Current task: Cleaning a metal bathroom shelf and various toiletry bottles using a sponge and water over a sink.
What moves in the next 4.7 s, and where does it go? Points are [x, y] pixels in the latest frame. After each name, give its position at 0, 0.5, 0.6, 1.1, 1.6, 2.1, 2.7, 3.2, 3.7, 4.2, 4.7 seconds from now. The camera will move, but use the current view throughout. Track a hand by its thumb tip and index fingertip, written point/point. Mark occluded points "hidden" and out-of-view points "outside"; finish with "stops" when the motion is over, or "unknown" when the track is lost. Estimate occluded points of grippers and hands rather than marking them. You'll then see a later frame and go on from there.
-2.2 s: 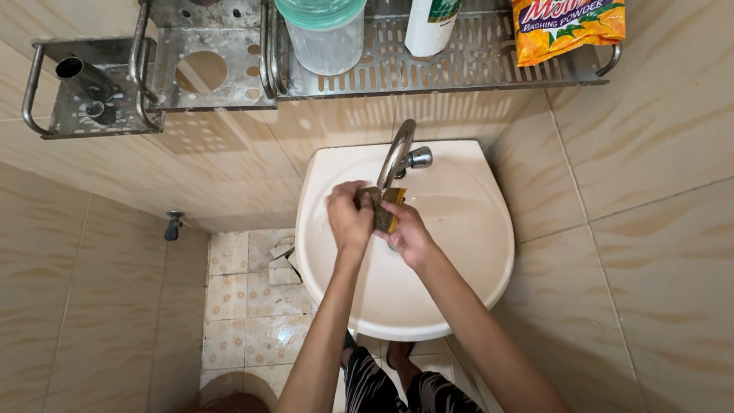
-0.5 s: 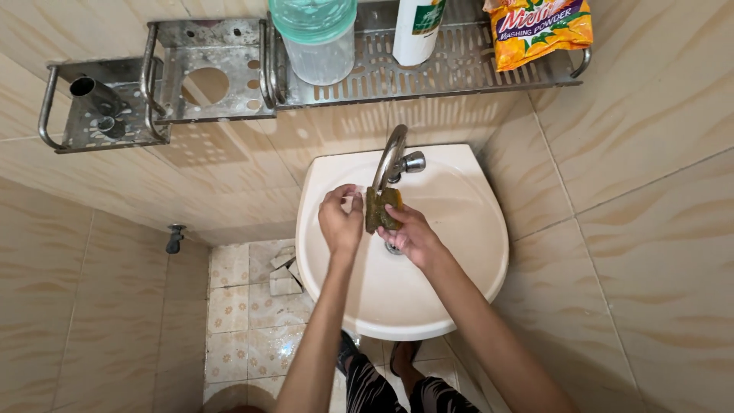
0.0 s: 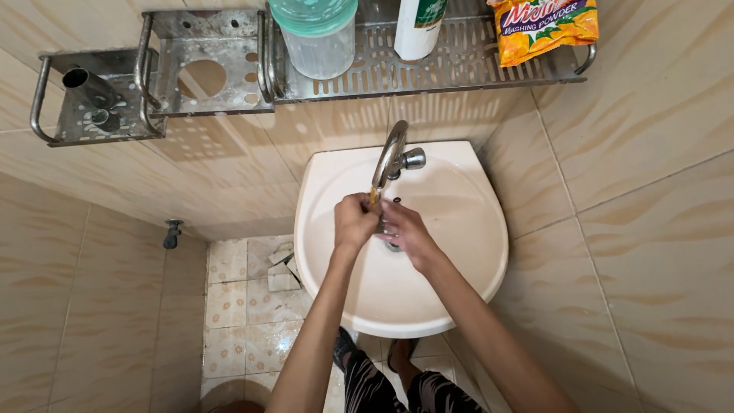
yellow-edged scrub sponge: [374, 203] [378, 215] [371, 204] [376, 211] [397, 207] [391, 199] [355, 211] [354, 215] [354, 218] [308, 190] [215, 105]
left hand: [378, 203]/[374, 208] [370, 200]/[366, 199] [375, 203]/[370, 198] [365, 194]/[355, 189] [385, 182]/[390, 185] [381, 169]/[380, 166] [339, 190]/[362, 178] [383, 178]/[378, 183] [330, 191]/[329, 207] [272, 186]/[264, 165] [140, 73]/[125, 41]
right hand: [385, 208]/[380, 202] [384, 215]/[381, 208] [385, 218]/[393, 203] [384, 201]/[372, 195] [396, 185]/[388, 190] [390, 186]/[375, 187] [349, 193]/[345, 185] [396, 184]/[375, 187] [362, 215]/[356, 214] [293, 223]/[302, 217] [165, 144]/[190, 120]

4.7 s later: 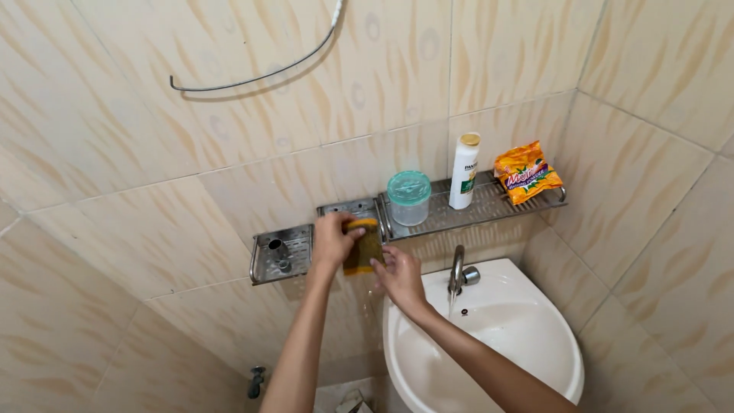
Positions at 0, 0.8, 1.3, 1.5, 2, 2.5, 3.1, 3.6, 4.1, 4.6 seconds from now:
yellow-edged scrub sponge: [362, 248] [346, 252] stops
clear plastic container: [409, 209] [409, 209] [409, 209] [409, 209] [409, 209] [409, 209] [409, 209] [409, 209] [395, 211] [408, 220]
round green lid: [408, 187] [408, 187] [408, 187] [408, 187] [408, 187] [408, 187] [408, 187] [408, 187] [392, 191] [402, 200]
left hand: [362, 230]/[355, 218] [372, 292]/[369, 278] [456, 278]/[444, 260] [455, 271]/[443, 255] [454, 267]/[446, 251] [453, 273]/[446, 254] [429, 254]/[432, 237] [405, 198]/[397, 175] [404, 192]/[386, 167] [413, 203]/[391, 174]
right hand: [373, 262]/[379, 250] [413, 312]/[407, 316] [473, 291]/[466, 280] [486, 271]/[484, 252] [473, 263]/[468, 261] [478, 271]/[470, 262] [443, 302]/[442, 299] [430, 289]/[432, 297] [390, 222]/[415, 178] [396, 222]/[412, 182]

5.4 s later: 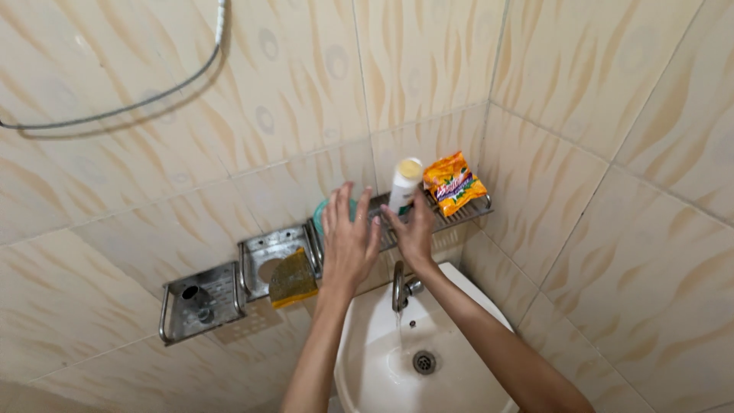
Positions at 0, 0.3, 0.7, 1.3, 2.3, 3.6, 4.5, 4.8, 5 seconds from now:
white Pantene shampoo bottle: [405, 187] [447, 265] [410, 330] [399, 333] [393, 334] [370, 304] [390, 318] [393, 311] [393, 324]
left hand: [376, 218]/[365, 188] [365, 281]/[363, 269] [397, 316]/[384, 305] [393, 286]/[386, 284] [388, 280]/[377, 287] [357, 291]/[369, 287] [400, 301]/[383, 290] [401, 293]/[389, 281] [394, 282]/[376, 284]
right hand: [384, 208]/[406, 187] [412, 269]/[432, 250] [398, 338]/[402, 326] [401, 323]/[401, 329] [400, 315]/[398, 316] [371, 290]/[369, 281] [383, 335]/[386, 324] [384, 312]/[382, 313] [390, 327]/[392, 305]

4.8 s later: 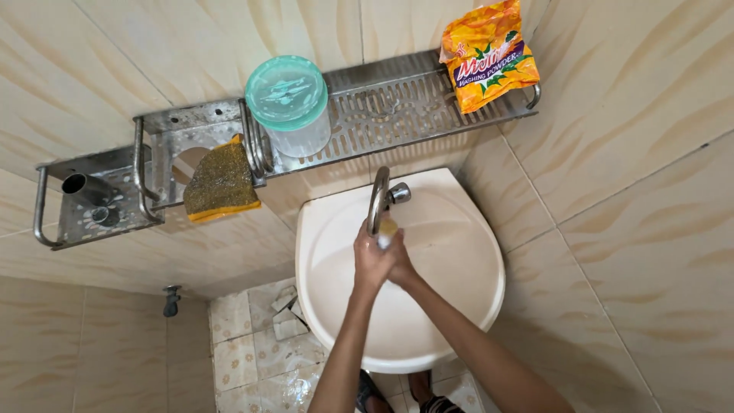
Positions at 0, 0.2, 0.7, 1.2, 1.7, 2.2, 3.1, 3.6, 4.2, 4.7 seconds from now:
white Pantene shampoo bottle: [384, 239] [382, 254] [347, 240] [358, 236] [371, 244] [421, 260] [402, 84] [390, 105] stops
clear plastic container: [297, 133] [297, 133] [297, 133] [297, 133] [297, 133] [297, 133] [294, 181] [293, 201] [310, 303] [373, 260]
round green lid: [286, 92] [286, 92] [286, 92] [286, 92] [286, 92] [286, 92] [286, 92] [306, 145] [290, 278] [334, 257]
left hand: [398, 232]/[385, 213] [392, 213]/[368, 210] [351, 226]/[348, 222] [340, 229]/[365, 217] [386, 238]/[372, 235] [350, 250]/[344, 222] [317, 139]/[286, 70] [335, 173]/[283, 99] [311, 293]/[290, 245] [314, 242]/[331, 243]
right hand: [373, 241]/[370, 239] [377, 263]/[385, 237] [369, 237]/[362, 253] [347, 230]/[362, 203] [371, 277]/[374, 244] [398, 267]/[411, 246] [368, 123]/[409, 97] [316, 240]/[343, 189] [296, 328]/[308, 254] [357, 284]/[380, 242]

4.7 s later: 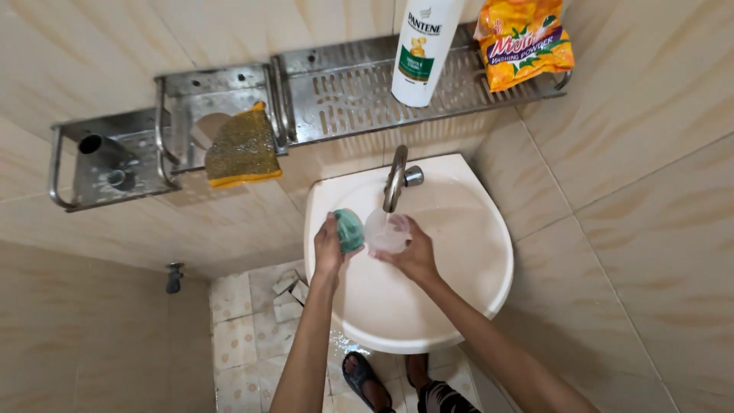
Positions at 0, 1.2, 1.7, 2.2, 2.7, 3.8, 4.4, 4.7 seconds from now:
clear plastic container: [388, 232] [388, 237] [381, 249] [379, 243] [405, 245] [386, 238] [394, 237] [395, 239]
round green lid: [347, 231] [350, 211] stops
left hand: [329, 214]/[345, 217] [351, 222]/[343, 200] [383, 251]/[385, 252] [366, 235]/[380, 247] [412, 222]/[401, 230] [351, 232]/[364, 229] [348, 226]/[352, 226] [347, 229]/[355, 231]
right hand: [371, 255]/[394, 216] [373, 257]/[397, 222] [388, 272]/[385, 231] [376, 248]/[369, 228] [411, 222]/[385, 241] [387, 264]/[395, 219] [392, 264]/[401, 222] [391, 263]/[403, 221]

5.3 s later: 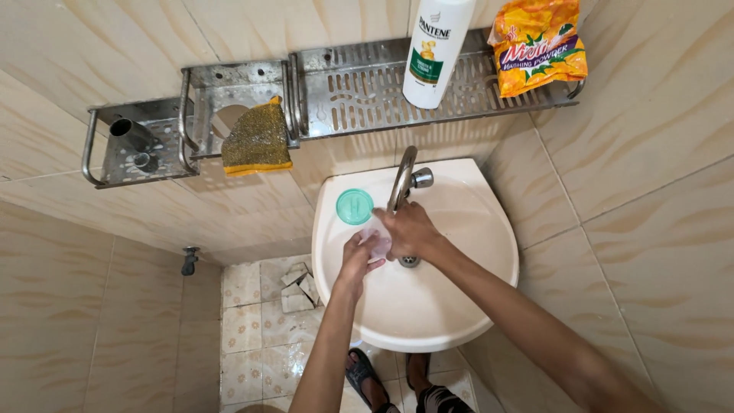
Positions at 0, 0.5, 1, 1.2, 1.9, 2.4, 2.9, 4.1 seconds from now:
clear plastic container: [376, 240] [401, 248] [399, 242] [402, 237] [387, 251] [357, 268] [111, 195] [37, 81]
long metal tube: [132, 134] [132, 134] [132, 134] [132, 134] [132, 134] [132, 134] hidden [151, 117]
left hand: [375, 234]/[378, 231] [396, 223]/[388, 204] [355, 219]/[352, 198] [343, 215]/[330, 183] [319, 255]/[321, 215] [287, 258]/[295, 233] [103, 172]/[61, 132] [105, 91]/[128, 105]
right hand: [394, 258]/[378, 212] [404, 225]/[385, 250] [387, 266]/[408, 222] [386, 260]/[410, 220] [366, 265]/[403, 237] [339, 289]/[374, 258] [96, 240]/[124, 157] [60, 136]/[26, 29]

